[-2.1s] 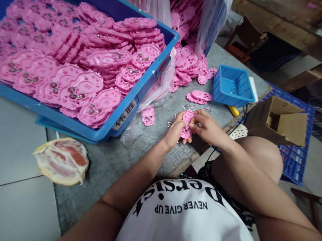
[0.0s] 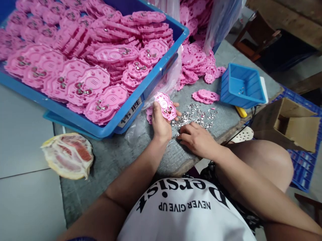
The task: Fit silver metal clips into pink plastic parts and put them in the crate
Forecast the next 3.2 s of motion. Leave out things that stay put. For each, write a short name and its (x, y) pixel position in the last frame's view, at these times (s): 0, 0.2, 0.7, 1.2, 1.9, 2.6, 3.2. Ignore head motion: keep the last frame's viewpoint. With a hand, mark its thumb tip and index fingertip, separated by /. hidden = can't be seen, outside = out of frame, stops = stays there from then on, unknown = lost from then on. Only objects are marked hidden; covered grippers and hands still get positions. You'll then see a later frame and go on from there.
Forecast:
pink plastic part: (165, 106) (165, 107) (164, 106) (172, 109) (161, 106) (176, 110) (185, 115)
left hand: (154, 98)/(170, 101) (154, 98)/(170, 101) (154, 97)/(168, 101) (164, 98)/(176, 104) (154, 95)/(164, 99) (173, 100)/(178, 105) (189, 109)/(188, 112)
right hand: (181, 139)/(179, 139) (187, 131)/(185, 132) (180, 129)/(182, 132) (194, 117)/(195, 120) (175, 135)/(174, 136) (199, 115)/(200, 117) (206, 116)/(207, 119)

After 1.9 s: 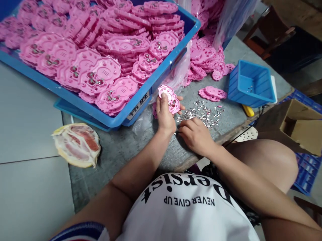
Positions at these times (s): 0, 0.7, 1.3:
pink plastic part: (169, 100) (183, 105) (192, 111)
left hand: (163, 88)/(171, 93) (182, 94)/(185, 100) (197, 104)/(195, 108)
right hand: (180, 131)/(179, 131) (207, 111)/(207, 113) (215, 111)/(215, 115)

